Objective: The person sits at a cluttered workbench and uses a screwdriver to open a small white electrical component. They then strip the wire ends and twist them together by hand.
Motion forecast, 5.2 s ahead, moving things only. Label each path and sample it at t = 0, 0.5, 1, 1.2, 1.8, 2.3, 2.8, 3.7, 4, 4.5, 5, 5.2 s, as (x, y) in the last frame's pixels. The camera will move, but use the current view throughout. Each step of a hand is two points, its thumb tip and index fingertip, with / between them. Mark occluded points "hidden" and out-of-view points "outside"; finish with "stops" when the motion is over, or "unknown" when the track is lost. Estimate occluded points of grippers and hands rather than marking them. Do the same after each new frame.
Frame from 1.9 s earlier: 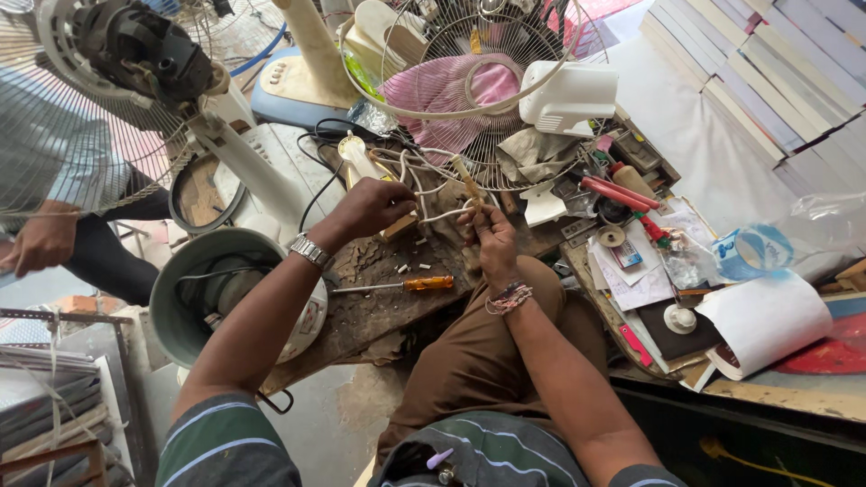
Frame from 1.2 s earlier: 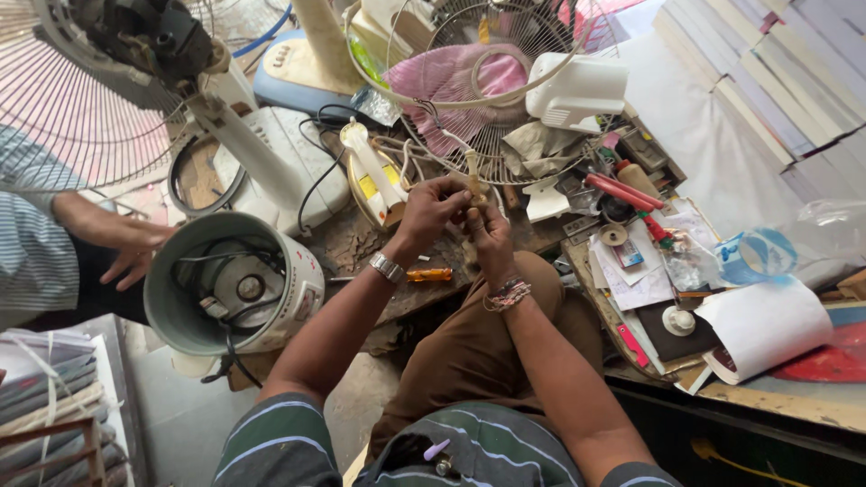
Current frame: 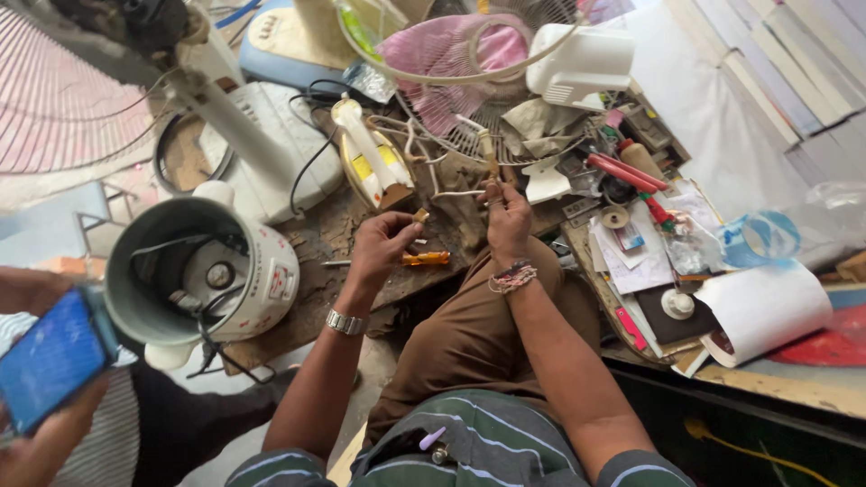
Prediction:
white power cord with taped joints: (467, 169) (455, 175) (452, 173) (450, 181) (445, 189) (431, 199) (423, 198) (426, 197) (433, 193) (412, 170) (401, 173) (403, 168)
olive-brown rag: (464, 203) (464, 203) (464, 203) (464, 203) (464, 203) (464, 203) (464, 203) (464, 203) (464, 203) (464, 203) (450, 187) (474, 201)
left hand: (416, 226)/(418, 225) (370, 302)/(357, 298) (440, 222)/(442, 220) (437, 179)/(442, 181) (422, 191)/(423, 192) (400, 199)/(397, 194) (394, 200)/(396, 195) (386, 202)/(392, 198) (387, 203)/(391, 196) (361, 195)/(369, 187) (354, 196)/(361, 187) (352, 195)/(358, 186)
right hand: (487, 184)/(481, 186) (479, 186)/(473, 188) (468, 196)/(467, 192) (455, 206)/(455, 195) (457, 206)/(460, 198) (464, 199)/(473, 183) (459, 206)/(462, 199) (423, 282)/(417, 268) (425, 275)/(422, 262) (442, 248)/(445, 231) (474, 205)/(465, 185) (517, 202)/(509, 183)

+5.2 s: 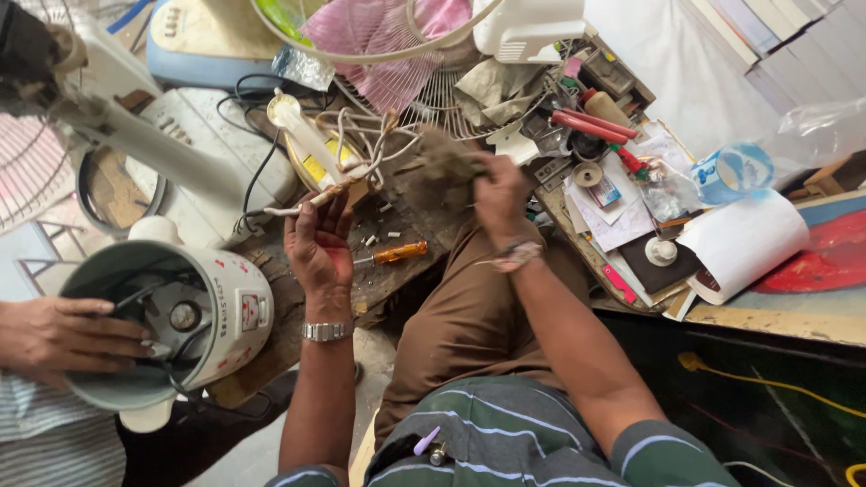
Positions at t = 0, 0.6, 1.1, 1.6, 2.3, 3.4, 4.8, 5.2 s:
white power cord with taped joints: (355, 165) (368, 168) (379, 169) (388, 174) (375, 174) (382, 190) (373, 159) (374, 159)
olive-brown rag: (440, 183) (611, 166) (538, 165) (538, 165) (541, 152) (491, 220) (442, 228) (442, 228)
small tan bottle with red nozzle: (605, 110) (605, 110) (605, 110) (605, 110) (605, 110) (605, 110) (591, 102) (655, 109)
left hand: (305, 206)/(310, 195) (316, 202)/(322, 191) (330, 206)/(334, 195) (335, 212)/(340, 199) (328, 212)/(333, 198) (333, 220)/(333, 207) (330, 142)/(334, 143) (327, 135)/(331, 140)
right hand: (486, 175)/(474, 157) (622, 195)/(623, 173) (446, 206)/(439, 200) (437, 197)/(436, 197) (523, 165)/(521, 132) (441, 258)/(443, 244) (594, 117)/(612, 87) (640, 121)/(673, 84)

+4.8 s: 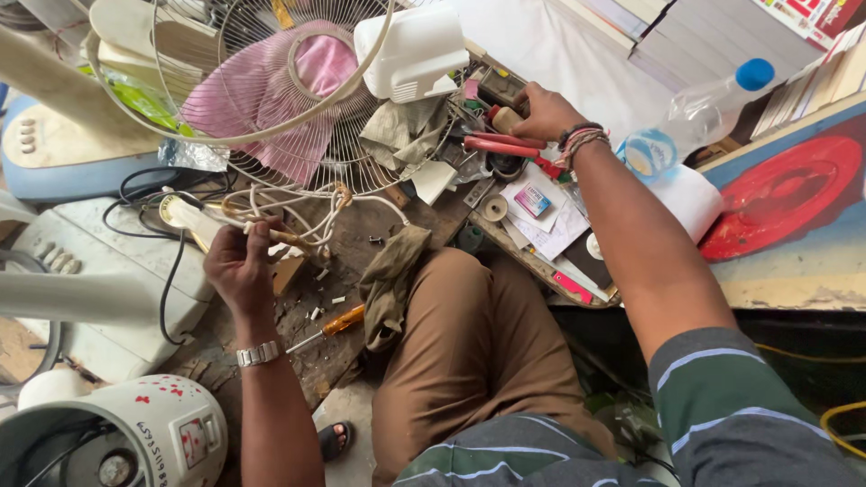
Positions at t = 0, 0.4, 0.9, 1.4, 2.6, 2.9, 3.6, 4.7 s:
small tan bottle with red nozzle: (507, 120) (566, 117) (560, 132) stops
right hand: (514, 132)/(522, 101) (556, 129)/(575, 91) (569, 116)/(577, 83) (481, 112)/(477, 112) (484, 106)/(486, 103) (483, 113)/(486, 108) (491, 109)/(487, 107) (484, 97)/(490, 93)

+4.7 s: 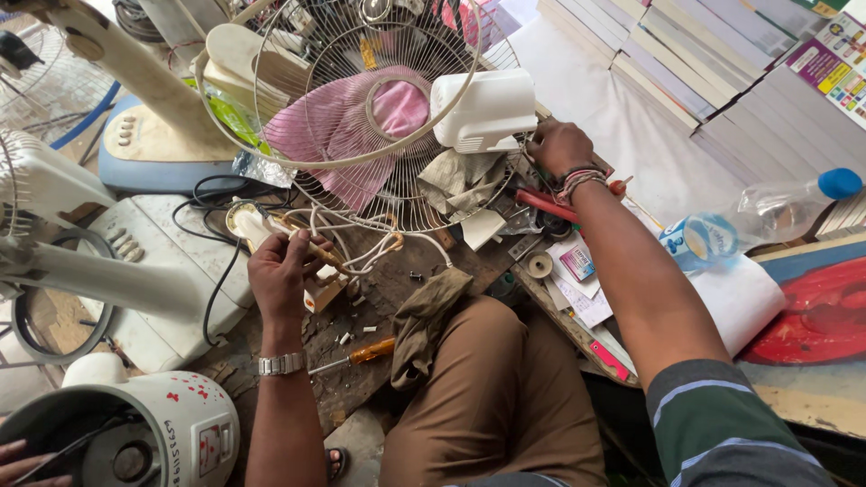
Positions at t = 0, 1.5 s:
white power cord with taped joints: (341, 253) (325, 234)
right hand: (531, 141)/(538, 137) (337, 257)/(325, 236)

